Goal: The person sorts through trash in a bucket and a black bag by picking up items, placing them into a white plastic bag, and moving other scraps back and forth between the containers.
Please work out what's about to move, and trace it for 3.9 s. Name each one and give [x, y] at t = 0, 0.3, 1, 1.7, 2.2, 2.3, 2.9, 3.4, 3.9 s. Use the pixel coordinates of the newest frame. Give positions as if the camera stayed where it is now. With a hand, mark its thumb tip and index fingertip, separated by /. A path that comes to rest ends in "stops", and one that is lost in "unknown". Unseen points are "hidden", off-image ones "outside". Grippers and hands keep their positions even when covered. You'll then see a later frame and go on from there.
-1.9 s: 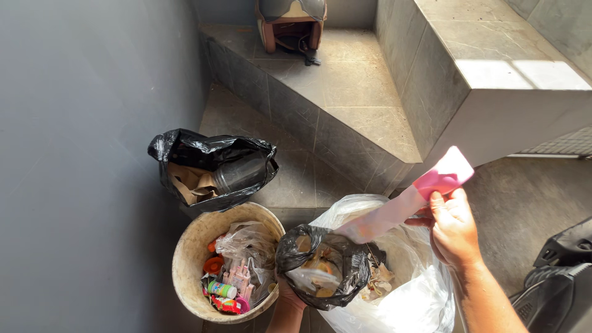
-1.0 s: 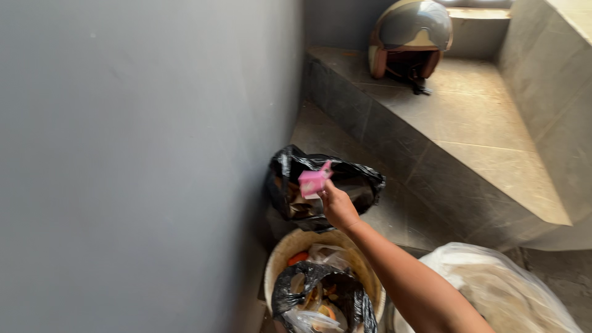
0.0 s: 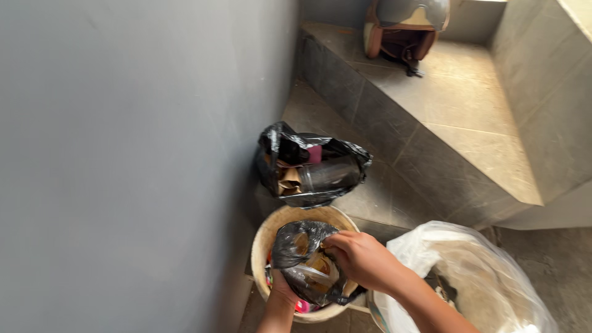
small black plastic bag of scraps: [310, 261] [331, 274] [325, 277] [333, 295] [326, 290] [327, 291] [320, 288] [302, 274] [299, 262]
round clear plastic tub: [317, 271] [332, 272] [342, 238] [330, 251] [334, 247] [338, 245] [353, 230] [321, 167] hidden
small crumpled clear plastic wrap: [305, 276] [305, 276] [326, 259] [316, 259] [319, 261] [318, 259] [315, 272] [297, 284] hidden
left hand: [282, 244]/[305, 240] [296, 250]/[319, 246] [285, 265]/[307, 253] [317, 265]/[298, 245] [320, 262]/[316, 246] [317, 262]/[317, 250] [304, 272]/[304, 265] [284, 268]/[288, 261] [268, 259]/[279, 254]
right hand: [333, 252]/[327, 245] [332, 251]/[331, 239] [364, 236]/[362, 230] [345, 261]/[339, 227] [335, 251]/[340, 234] [333, 248]/[343, 229] [365, 224]/[354, 213] [329, 165]/[337, 157] [301, 170]/[298, 159]

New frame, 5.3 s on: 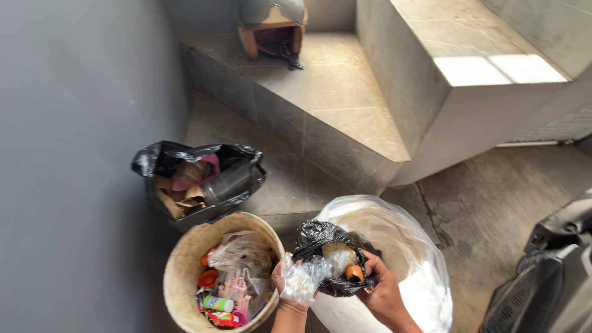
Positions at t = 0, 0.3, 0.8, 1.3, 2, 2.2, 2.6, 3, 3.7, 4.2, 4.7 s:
small black plastic bag of scraps: [335, 257] [372, 262] [367, 268] [351, 258] [356, 263] stops
small crumpled clear plastic wrap: [302, 277] [349, 279] hidden hidden hidden hidden hidden hidden hidden hidden hidden
pink toy castle: [235, 290] [235, 290] [235, 290] [235, 290] [235, 290] [235, 290] [235, 290] [235, 290] [233, 272] [232, 224] [220, 164]
left hand: [285, 259]/[303, 250] [331, 260]/[338, 257] [355, 270]/[339, 253] [324, 280]/[317, 246] [318, 276]/[310, 247] [318, 272]/[311, 244] [299, 266]/[306, 252] [218, 279]/[218, 267] [206, 269]/[208, 256] [215, 263]/[210, 241] [196, 260]/[197, 250]
right hand: [347, 287]/[365, 276] [388, 281]/[403, 277] [382, 269]/[377, 259] [359, 295]/[337, 278] [331, 291]/[324, 284] [339, 290]/[332, 285] [354, 267]/[346, 264] [254, 271]/[249, 269] [250, 267]/[249, 268] [257, 218]/[256, 216] [239, 170]/[249, 154]

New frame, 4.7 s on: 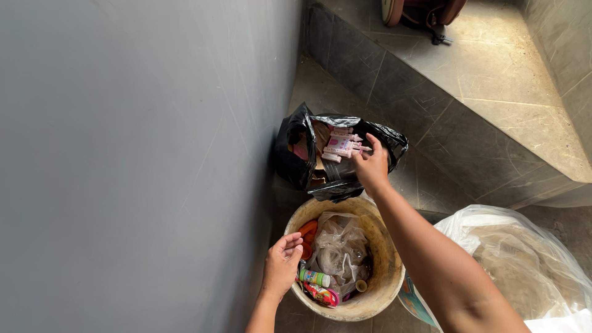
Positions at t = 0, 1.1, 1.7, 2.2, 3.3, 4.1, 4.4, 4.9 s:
pink toy castle: [343, 144] [342, 160] stops
small green bottle with white cap: [314, 277] [316, 284] [348, 245] [326, 163] [304, 166] stops
red snack wrapper: [320, 294] [320, 294] [324, 301] hidden [350, 239] [472, 304] [465, 298] [465, 298]
small blue and white box: hidden hidden hidden hidden [313, 298] [313, 298] [313, 298] [306, 279]
left hand: [300, 246]/[300, 235] [305, 271]/[302, 261] [315, 287]/[315, 279] [323, 291]/[323, 288] [331, 235]/[332, 230] [331, 235]/[328, 229] [319, 253]/[315, 243] [281, 265]/[283, 256]
right hand: [355, 155]/[368, 138] [321, 293]/[318, 276] [357, 251]/[350, 239] [331, 168]/[336, 156] [352, 244]/[348, 223] [465, 290]/[464, 276] [354, 303]/[342, 291] [318, 287]/[298, 269]

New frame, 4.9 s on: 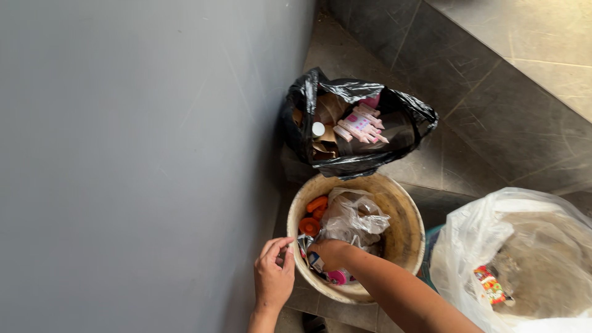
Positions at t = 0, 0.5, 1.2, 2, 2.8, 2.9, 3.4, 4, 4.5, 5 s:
small blue and white box: [315, 261] [322, 252] [384, 119] [382, 108] stops
orange toy gun: [317, 204] [317, 204] [317, 204] [316, 216] [326, 211] [336, 220] [371, 223] [316, 111] [325, 105] [334, 120]
left hand: [290, 248]/[292, 238] [295, 247]/[297, 236] [318, 228]/[314, 214] [314, 211]/[320, 206] [313, 218]/[314, 212] [328, 235]/[326, 224] [377, 279]/[368, 253] [287, 130]/[292, 112] [287, 139]/[282, 100] [308, 132]/[299, 110]
right hand: [328, 270]/[308, 250] [323, 257]/[318, 241] [400, 121]/[404, 107] [390, 249]/[382, 240] [362, 238]/[354, 229] [362, 229]/[354, 222] [385, 240]/[379, 223] [325, 126]/[316, 104] [340, 120]/[333, 104] [342, 143]/[335, 134]

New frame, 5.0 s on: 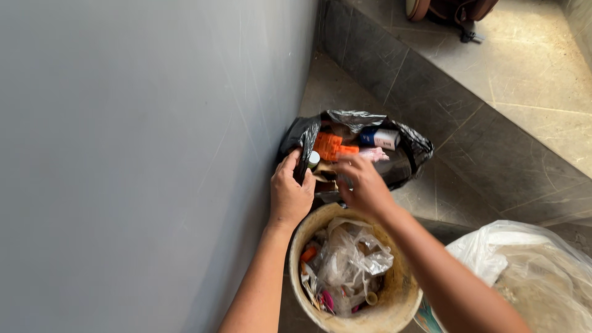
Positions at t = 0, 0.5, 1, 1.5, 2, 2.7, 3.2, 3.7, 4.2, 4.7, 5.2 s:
silver and yellow sachet: [310, 280] [303, 284] [310, 277] [444, 305] [517, 326] outside stops
clear plastic carrier bag: [353, 259] [353, 259] [353, 259] [353, 259] [353, 259] [379, 290] [370, 293] [364, 297] [349, 305] [350, 303] [364, 319]
clear plastic cup: hidden hidden hidden hidden hidden hidden hidden [380, 301] [374, 301] [368, 302] [362, 302]
large black trash bag: [356, 155] [351, 169] stops
left hand: [308, 170]/[299, 148] [303, 218]/[277, 190] [291, 272]/[285, 249] [350, 297]/[355, 280] [427, 332]/[431, 317] [365, 259]/[358, 255] [365, 246]/[354, 255] [329, 294]/[304, 291] [327, 299]/[330, 246] [339, 320]/[341, 252] [338, 297]/[338, 240]
right hand: [340, 179]/[333, 170] [311, 293]/[299, 271] [311, 264]/[309, 259] [457, 278]/[446, 277] [509, 309]/[511, 305] [486, 297]/[476, 281] [354, 312]/[343, 282] outside/[422, 319] [361, 308]/[359, 302] [325, 286]/[328, 254] [363, 321]/[346, 288]

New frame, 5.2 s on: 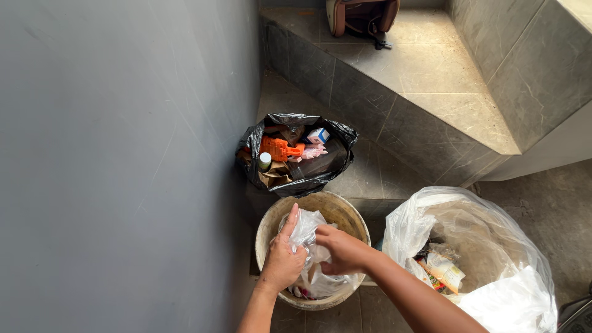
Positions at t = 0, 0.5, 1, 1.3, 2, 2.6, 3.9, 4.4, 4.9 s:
clear plastic carrier bag: [316, 254] [324, 258] [314, 251] [311, 250] [306, 241] [306, 237] [316, 247] [314, 243] [314, 247]
clear plastic cup: [319, 250] [346, 255] [352, 257] [357, 241] [273, 134] [295, 128] [291, 131] stops
brown cardboard piece: [304, 256] [304, 256] [304, 256] [304, 256] [304, 256] [304, 256] [304, 256] [304, 252] [312, 247]
left hand: [300, 247]/[295, 205] [304, 240]/[315, 213] [303, 241]/[304, 220] [299, 234]/[284, 213] [299, 251]/[290, 249] [299, 246]/[291, 242] [299, 232]/[297, 238] [297, 238]/[296, 242] [306, 232]/[297, 227]
right hand: [325, 268]/[310, 246] [359, 277]/[354, 262] [364, 259]/[361, 247] [374, 243]/[368, 231] [278, 155]/[272, 139] [298, 145]/[284, 121] [337, 250]/[338, 249] [304, 258]/[298, 245] [323, 246]/[321, 239]

